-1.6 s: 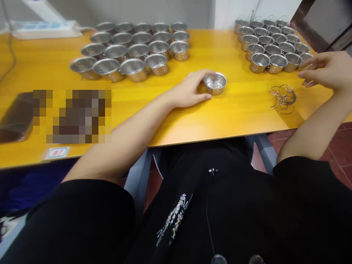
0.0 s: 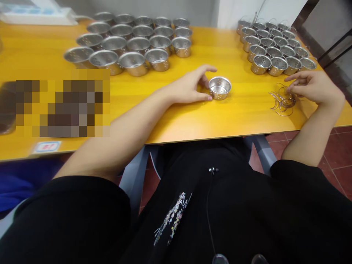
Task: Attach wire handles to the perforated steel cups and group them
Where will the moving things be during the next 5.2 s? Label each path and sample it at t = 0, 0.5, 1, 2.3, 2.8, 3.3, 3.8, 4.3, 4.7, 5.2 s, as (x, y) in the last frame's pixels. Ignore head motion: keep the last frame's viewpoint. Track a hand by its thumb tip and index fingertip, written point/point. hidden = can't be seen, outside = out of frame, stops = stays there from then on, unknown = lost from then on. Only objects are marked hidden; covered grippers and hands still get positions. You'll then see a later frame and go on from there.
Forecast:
perforated steel cup: (219, 88) (219, 88) (219, 88) hidden hidden hidden (206, 74) (199, 72) (200, 75) (202, 73)
pile of wire handles: (283, 99) (283, 99) (283, 99) (205, 102) (209, 103) stops
curved wire handle: hidden hidden hidden hidden (210, 56) (217, 50) (217, 50) (216, 51) (212, 50) (208, 49)
left hand: (211, 103)/(214, 75) (213, 103)/(214, 74) (220, 110)/(223, 68) unknown
right hand: (286, 90)/(283, 82) (291, 87)/(288, 84) (300, 93)/(298, 89) (188, 97)/(199, 95) (209, 57)/(216, 66) (212, 53)/(219, 61) (214, 54)/(219, 60) (215, 58)/(216, 61) (208, 56)/(211, 64) (205, 59)/(209, 66)

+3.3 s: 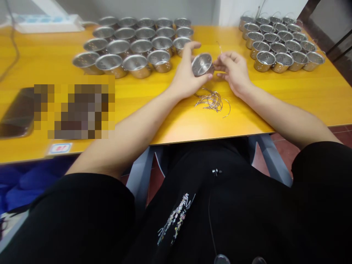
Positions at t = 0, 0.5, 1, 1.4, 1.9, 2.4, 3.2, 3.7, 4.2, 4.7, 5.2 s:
curved wire handle: (219, 48) (219, 48) (218, 50) (214, 49) (210, 47) (211, 53) (216, 68) (218, 69) (218, 70) stops
right hand: (214, 51)/(221, 59) (216, 53)/(221, 59) (217, 56)/(218, 59) (210, 54)/(213, 62) (207, 58)/(211, 64) (202, 62)/(212, 67) (206, 68)/(212, 69) (205, 68)/(212, 70) (204, 75)/(211, 73) (204, 74)/(208, 75) (206, 70)/(209, 71)

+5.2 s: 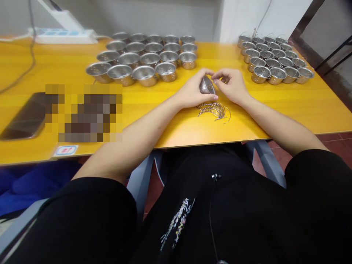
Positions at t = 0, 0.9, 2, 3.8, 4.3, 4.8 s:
perforated steel cup: (207, 87) (207, 85) (205, 79) hidden (209, 85) (209, 85)
curved wire handle: (217, 81) (216, 82) hidden (216, 57) (212, 62) (224, 69)
left hand: (214, 101)/(214, 77) (214, 101)/(214, 76) (221, 90)/(215, 66) unknown
right hand: (207, 80)/(211, 82) (208, 84)/(211, 85) (202, 76)/(212, 81) (211, 63)/(219, 57) (213, 72)/(220, 70) (214, 80)/(218, 76)

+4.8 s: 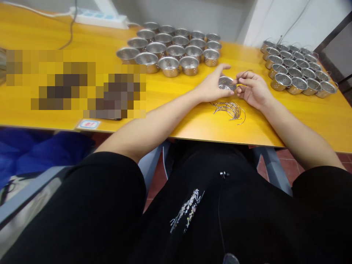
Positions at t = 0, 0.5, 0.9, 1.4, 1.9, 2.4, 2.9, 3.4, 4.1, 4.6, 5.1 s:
curved wire handle: (246, 72) (245, 73) (243, 82) (244, 64) (251, 65) (249, 60) (248, 62) (251, 67) (244, 65) (243, 70) (247, 68)
right hand: (233, 81)/(238, 78) (235, 67)/(238, 78) (235, 70)/(241, 78) (234, 69)/(241, 75) (236, 69)/(241, 75) (233, 71)/(247, 80) (234, 69)/(249, 79) (235, 67)/(247, 77) (238, 67)/(243, 75) stops

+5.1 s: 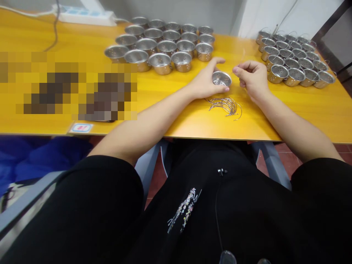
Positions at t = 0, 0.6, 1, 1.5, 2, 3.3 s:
curved wire handle: (241, 61) (247, 60) (248, 57) (242, 63) (238, 65) (234, 69)
left hand: (224, 92)/(226, 66) (224, 93)/(225, 65) (223, 92)/(225, 63) (225, 92)/(229, 65) (225, 95)/(230, 66) (229, 96)/(234, 67)
right hand: (230, 62)/(239, 71) (227, 61)/(242, 71) (232, 62)/(241, 69) (229, 65)/(236, 72) (222, 71)/(233, 74) (220, 75)/(232, 75)

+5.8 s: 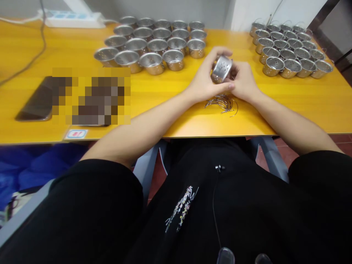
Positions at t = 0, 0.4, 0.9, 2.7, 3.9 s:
perforated steel cup: (221, 70) (219, 68) (214, 63) stops
left hand: (232, 90)/(230, 58) (239, 80)/(227, 59) (228, 75)/(221, 56) (223, 66)/(222, 52) (224, 70)/(222, 55)
right hand: (211, 81)/(227, 79) (212, 83)/(225, 82) (208, 86)/(220, 79) (210, 71)/(225, 87) (214, 66)/(222, 86)

